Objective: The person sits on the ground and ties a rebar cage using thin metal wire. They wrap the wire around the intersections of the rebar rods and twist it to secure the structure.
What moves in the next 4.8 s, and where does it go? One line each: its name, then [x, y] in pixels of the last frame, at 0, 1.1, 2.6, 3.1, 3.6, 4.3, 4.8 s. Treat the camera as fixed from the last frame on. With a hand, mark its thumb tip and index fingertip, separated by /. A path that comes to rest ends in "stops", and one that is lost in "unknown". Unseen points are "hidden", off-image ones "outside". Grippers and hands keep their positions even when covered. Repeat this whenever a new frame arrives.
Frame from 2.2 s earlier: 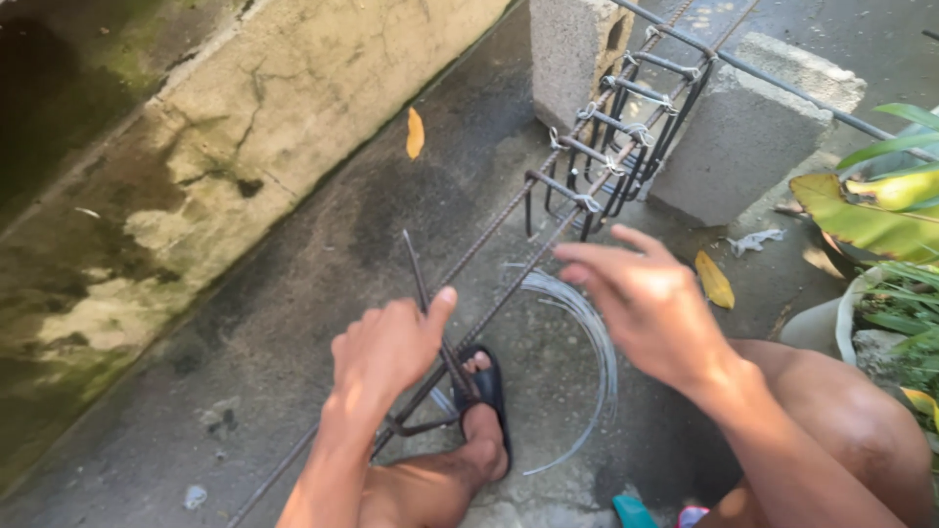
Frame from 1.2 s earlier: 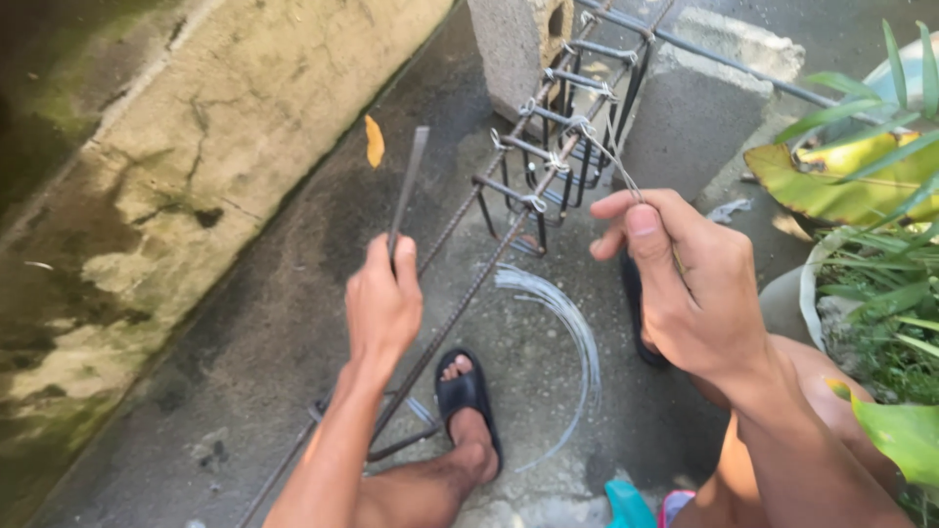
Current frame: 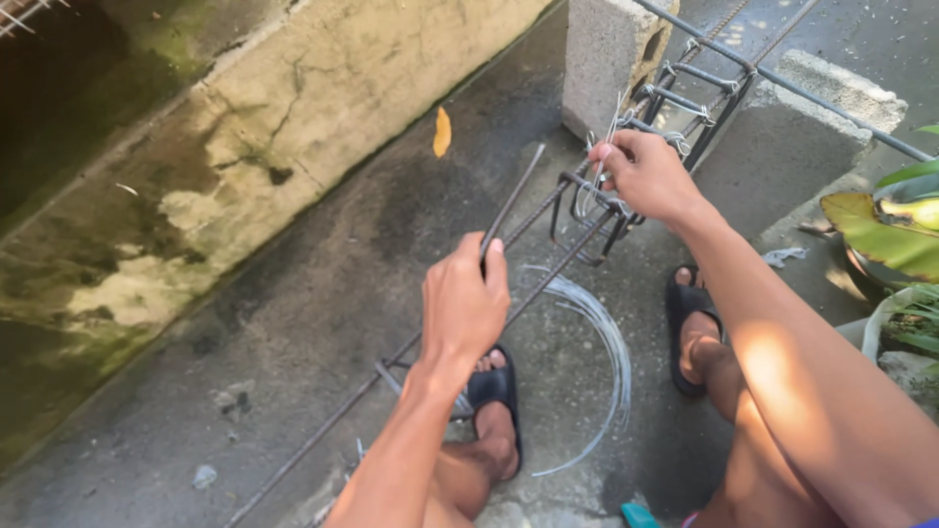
bent rebar twisting hook: [496, 224] [515, 235] [470, 235] [483, 224] [498, 226] [503, 231] [512, 230]
folded piece of tie wire: [602, 161] [602, 157] [568, 114] [555, 222] [560, 207] [570, 159] [570, 149]
left hand: [496, 251]/[495, 256] [511, 259]/[505, 238] [468, 255]/[469, 248] [474, 253]/[475, 234] [483, 258]/[484, 236] [498, 256]/[495, 234] [498, 266]/[496, 244]
right hand: [603, 152]/[594, 164] [612, 139]/[592, 145] [567, 130]/[560, 122] [566, 227]/[557, 218] [567, 218]/[559, 212] [561, 176]/[569, 177] [575, 154]/[567, 161]

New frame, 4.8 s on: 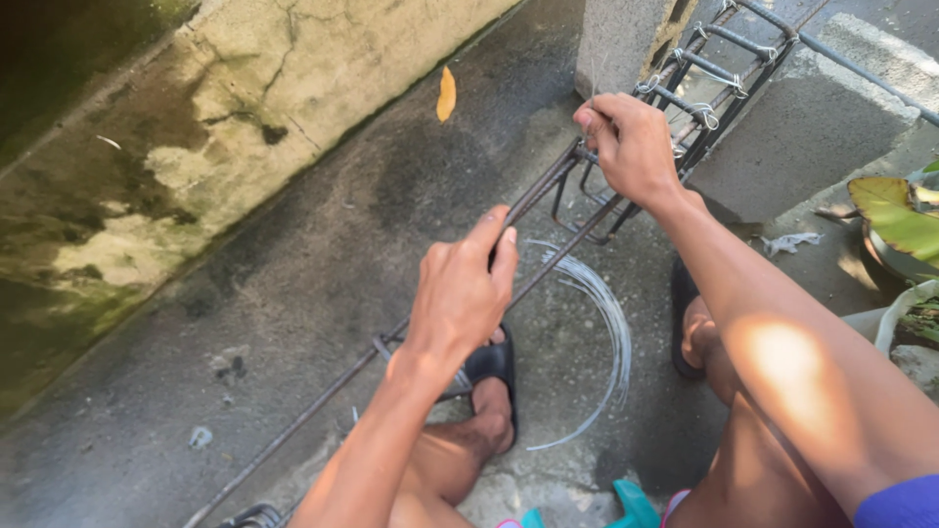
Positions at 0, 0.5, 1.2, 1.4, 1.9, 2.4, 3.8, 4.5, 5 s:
bent rebar twisting hook: [522, 202] [517, 211] [514, 199] [521, 202] [534, 201] [545, 204] [462, 165] [510, 161] [480, 105]
folded piece of tie wire: [590, 114] [587, 112] [583, 118] [580, 115] [579, 99] [592, 89] [583, 93] [576, 89] [566, 98]
left hand: [505, 242]/[505, 218] [493, 237]/[505, 233] [503, 231]/[506, 207] [513, 237]/[517, 212] [524, 243]/[519, 211] [531, 260]/[526, 225] [395, 172]/[418, 158] [520, 221]/[512, 157] [449, 37]/[439, 84]
right hand: [594, 121]/[585, 128] [587, 110]/[584, 115] [585, 145]/[584, 142] [581, 147]/[572, 140] [586, 128]/[574, 131] [593, 113]/[579, 118] [584, 119]/[572, 123] [583, 121]/[569, 126] [578, 132]/[564, 134]

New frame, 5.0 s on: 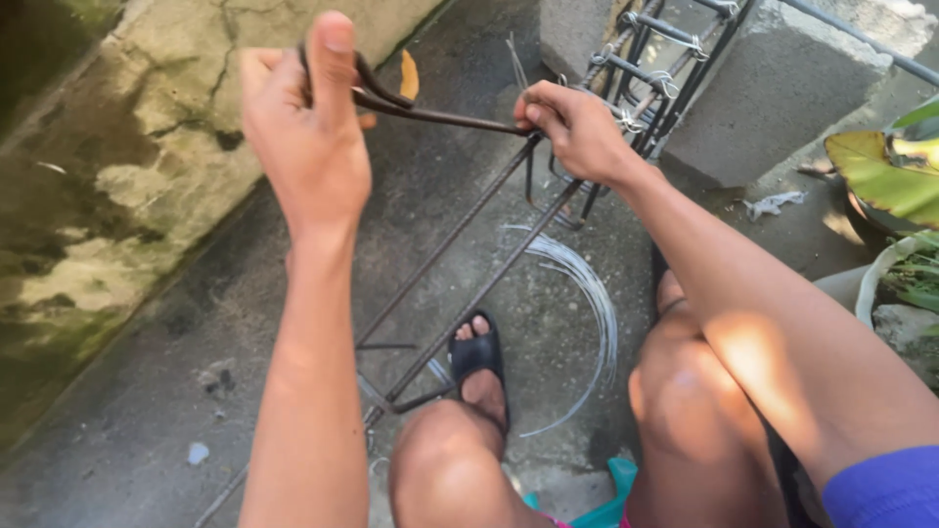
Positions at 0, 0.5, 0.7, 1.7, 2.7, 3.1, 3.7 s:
bent rebar twisting hook: [403, 111] [370, 104] [374, 131] [505, 250] [513, 167] [466, 126] [600, 45]
left hand: [345, 46]/[361, 91] outside/[283, 48] [274, 32]/[297, 88] [429, 272]/[452, 272] [500, 169]/[505, 123] [433, 105]/[453, 37] [631, 109]/[618, 34]

